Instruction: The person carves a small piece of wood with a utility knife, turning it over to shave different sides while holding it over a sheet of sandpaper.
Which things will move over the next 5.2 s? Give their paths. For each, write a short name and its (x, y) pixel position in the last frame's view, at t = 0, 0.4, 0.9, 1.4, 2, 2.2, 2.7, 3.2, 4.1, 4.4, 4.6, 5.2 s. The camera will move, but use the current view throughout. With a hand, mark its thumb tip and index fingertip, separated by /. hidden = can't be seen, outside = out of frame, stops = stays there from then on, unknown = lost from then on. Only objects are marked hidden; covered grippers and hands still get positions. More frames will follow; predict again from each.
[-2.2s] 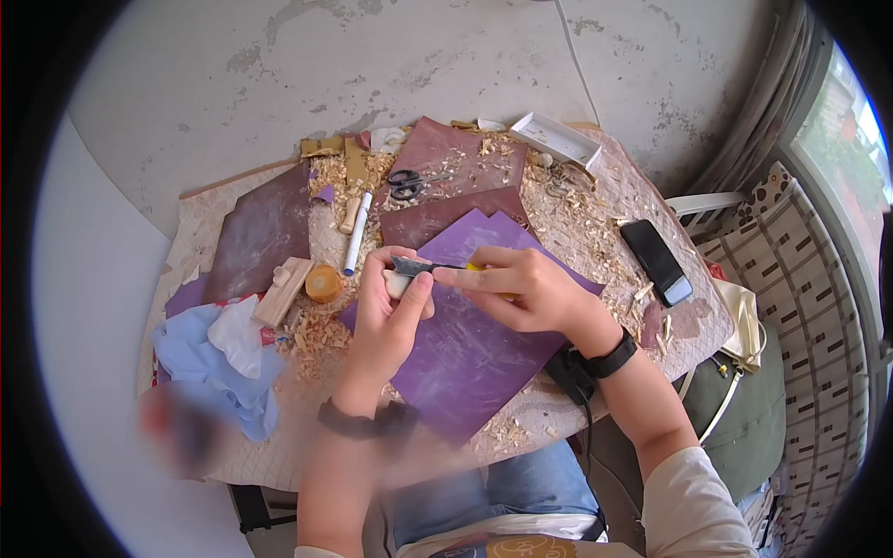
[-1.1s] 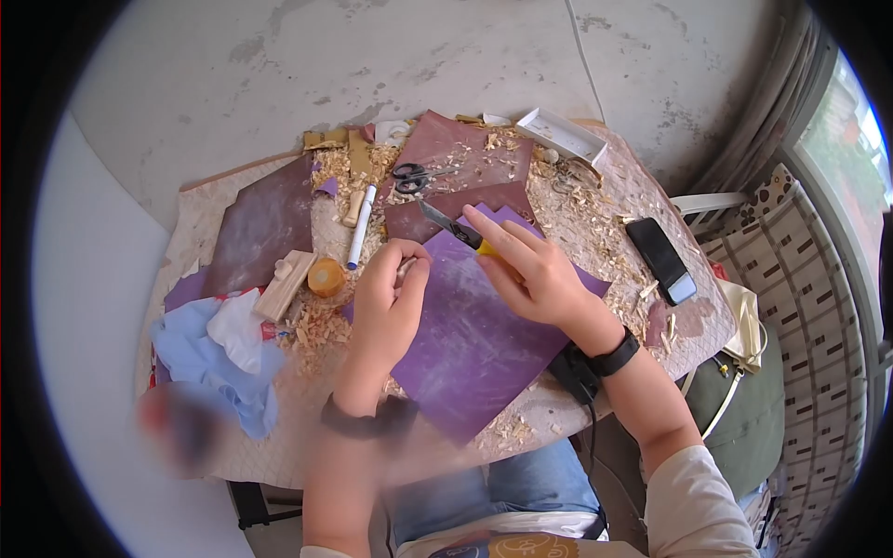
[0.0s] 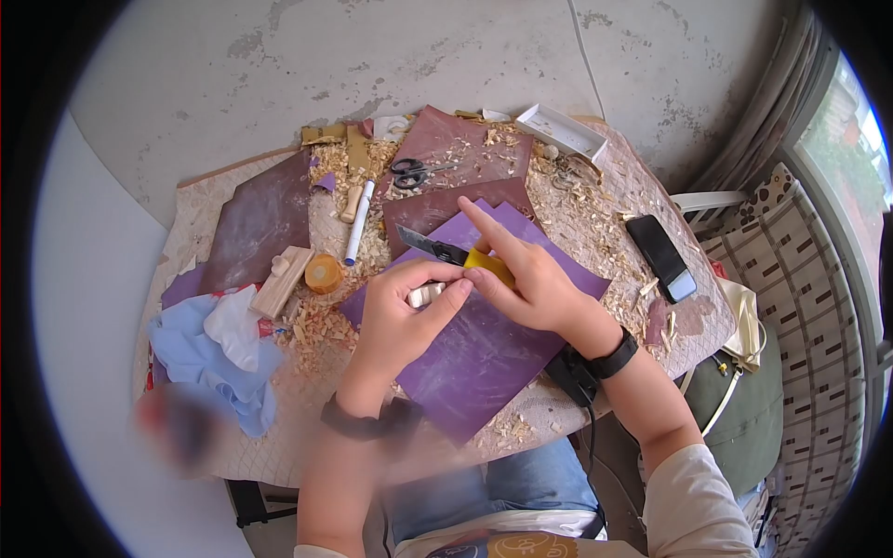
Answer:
small carved wood piece: (426, 293) (423, 294) (388, 285) (388, 289) (399, 294) (396, 293) (392, 289) (395, 287) (380, 257) stops
yellow and black utility knife: (474, 259) (476, 257) (482, 243) (478, 251) (480, 250) (477, 252) (478, 251) (479, 253) (481, 259) (474, 270) (472, 269) (463, 283)
left hand: (466, 285)/(465, 277) (467, 282)/(466, 276) (430, 256)/(419, 228) (430, 269)/(430, 248) (442, 275)/(432, 267) (439, 269)/(425, 252) (435, 265)/(425, 254) (436, 261)/(424, 246) (348, 244)/(383, 220) (356, 243)/(390, 219) (359, 245)/(397, 225) (353, 246)/(390, 227)
right hand: (472, 281)/(471, 199) (470, 281)/(471, 195) (487, 267)/(438, 236) (490, 275)/(432, 254) (487, 277)/(435, 252) (485, 276)/(433, 246) (489, 275)/(435, 245) (489, 278)/(438, 246) (479, 276)/(442, 252) (470, 295)/(432, 270) (465, 296)/(431, 270) (456, 309)/(421, 284)

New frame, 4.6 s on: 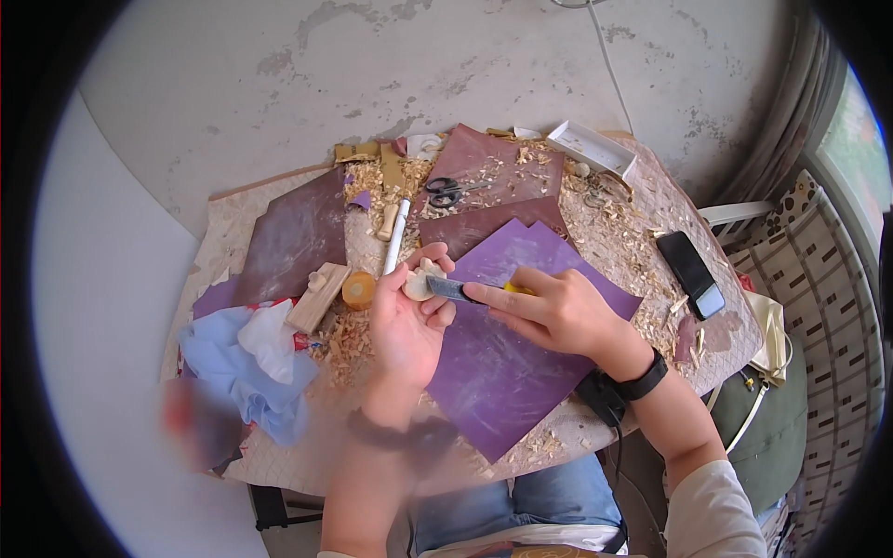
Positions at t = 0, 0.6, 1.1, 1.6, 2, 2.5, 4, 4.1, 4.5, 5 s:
left hand: (400, 266)/(436, 246) (393, 266)/(429, 247) (399, 267)/(410, 241) (403, 269)/(406, 244) (409, 269)/(413, 251) (416, 264)/(417, 255) stops
right hand: (502, 316)/(470, 291) (493, 329)/(460, 305) (498, 314)/(468, 282) (500, 311)/(467, 283) (503, 310)/(469, 281) (508, 307)/(472, 281) (506, 309)/(467, 281) (504, 310)/(467, 282) (504, 312)/(469, 284) (517, 293)/(477, 268)

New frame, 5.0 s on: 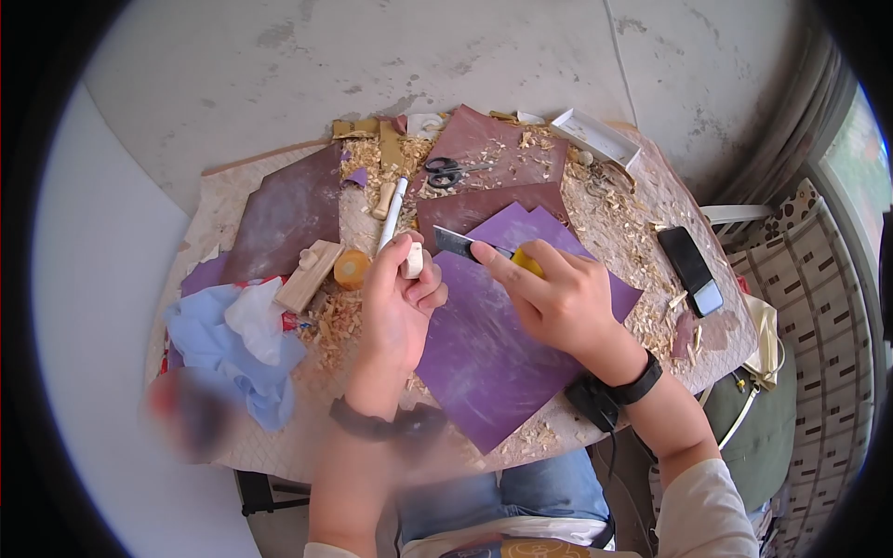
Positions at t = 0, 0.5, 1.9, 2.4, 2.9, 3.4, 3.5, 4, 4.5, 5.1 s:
yellow and black utility knife: (519, 259) (509, 276) (502, 285) (502, 282) (496, 274) (509, 312) (512, 316) (497, 285) stops
left hand: (402, 238)/(418, 238) (398, 241)/(417, 236) (411, 241)/(429, 246) (414, 241)/(424, 243) (424, 237)/(426, 241) (412, 239)/(426, 242) (411, 240)/(425, 245) (405, 239)/(426, 241) (416, 242)/(426, 247) (416, 242)/(422, 250)
right hand: (518, 278)/(478, 249) (508, 294)/(468, 267) (511, 290)/(485, 263) (509, 287)/(485, 259) (517, 283)/(493, 255) (497, 294)/(474, 275) (497, 294)/(468, 283) (508, 289)/(486, 261) stops

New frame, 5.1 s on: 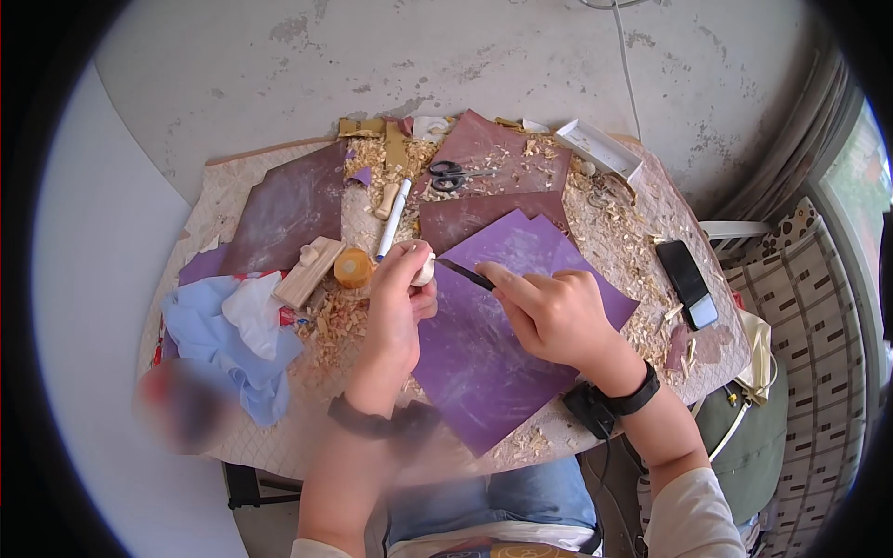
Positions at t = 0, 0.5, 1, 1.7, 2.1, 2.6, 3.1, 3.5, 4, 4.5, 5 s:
yellow and black utility knife: (494, 287) (497, 303) (507, 323) (497, 296) (498, 289) (497, 287) (503, 316) (508, 320) (508, 323) (514, 280) (520, 274)
left hand: (419, 243)/(424, 252) (419, 243)/(428, 248) (411, 241)/(425, 243) (404, 238)/(422, 239) (402, 236)/(421, 237) (415, 240)/(430, 240) (415, 240)/(424, 240) (415, 242)/(423, 238) (404, 237)/(415, 235) (412, 240)/(429, 236) (473, 279)/(445, 242)
right hand: (510, 294)/(487, 267) (501, 301)/(482, 273) (496, 297)/(467, 295) (498, 303)/(474, 273) (503, 298)/(476, 266) (505, 294)/(479, 264) (495, 296)/(470, 289) (497, 290)/(466, 301) (500, 299)/(466, 304) (500, 300)/(472, 271) (506, 296)/(477, 266)

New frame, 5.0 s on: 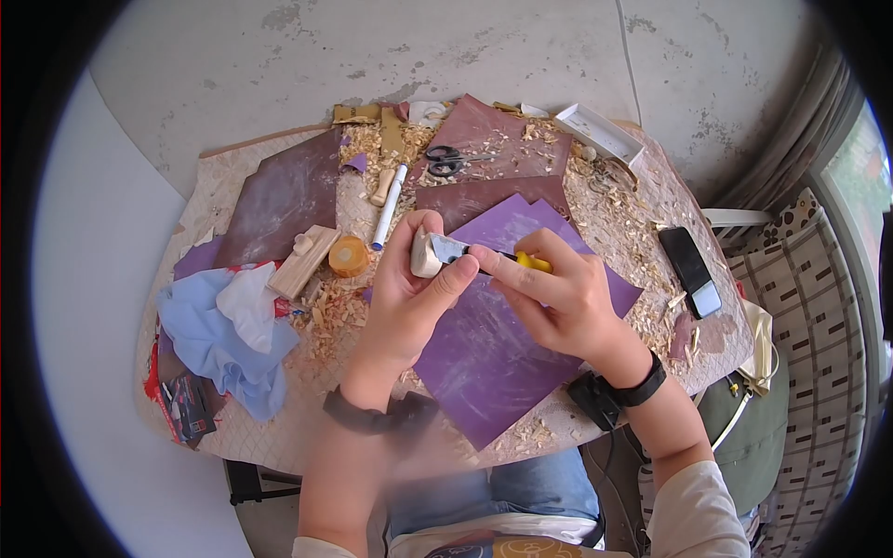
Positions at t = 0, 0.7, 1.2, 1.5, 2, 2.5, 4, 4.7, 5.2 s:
yellow and black utility knife: (522, 259) (533, 254) (508, 271) (507, 271) (514, 268) (529, 258) (524, 262) (520, 274) (516, 274)
left hand: (472, 265)/(442, 227) (474, 255)/(445, 225) (485, 270)/(432, 223) (483, 266)/(429, 224) (480, 257)/(425, 228) (476, 246)/(435, 222) (471, 250)/(428, 223) (353, 212)/(419, 235) (360, 218)/(418, 239)
right hand: (507, 283)/(476, 252) (516, 272)/(488, 233) (521, 287)/(479, 252) (515, 285)/(477, 250) (517, 287)/(478, 250) (520, 277)/(481, 243) (522, 285)/(481, 252) (517, 289)/(474, 258) (514, 291)/(469, 258)

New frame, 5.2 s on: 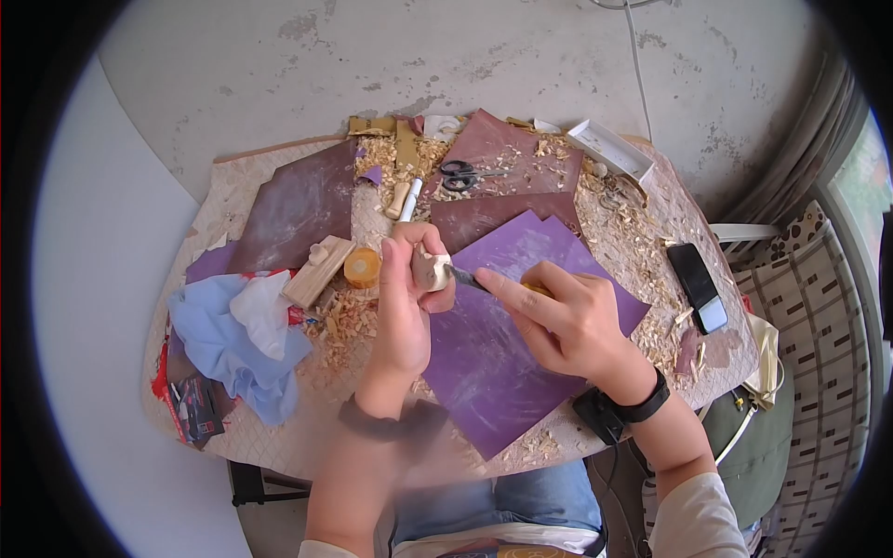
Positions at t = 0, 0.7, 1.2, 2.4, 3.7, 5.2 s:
small carved wood piece: (431, 269) (442, 270) (439, 268) (458, 245) (436, 290) (417, 305)
yellow and black utility knife: (529, 290) (531, 282) (535, 280) (514, 226) (487, 314) (472, 340)
left hand: (380, 233)/(435, 255) (429, 240)/(440, 256) (430, 234)/(437, 252) (475, 250)/(464, 214) (401, 242)/(426, 241) (354, 255)/(411, 287)
right hand: (526, 307)/(484, 274) (527, 304)/(481, 273) (532, 297)/(483, 272) (544, 271)/(524, 221) (497, 314)/(463, 269) (483, 338)/(443, 298)

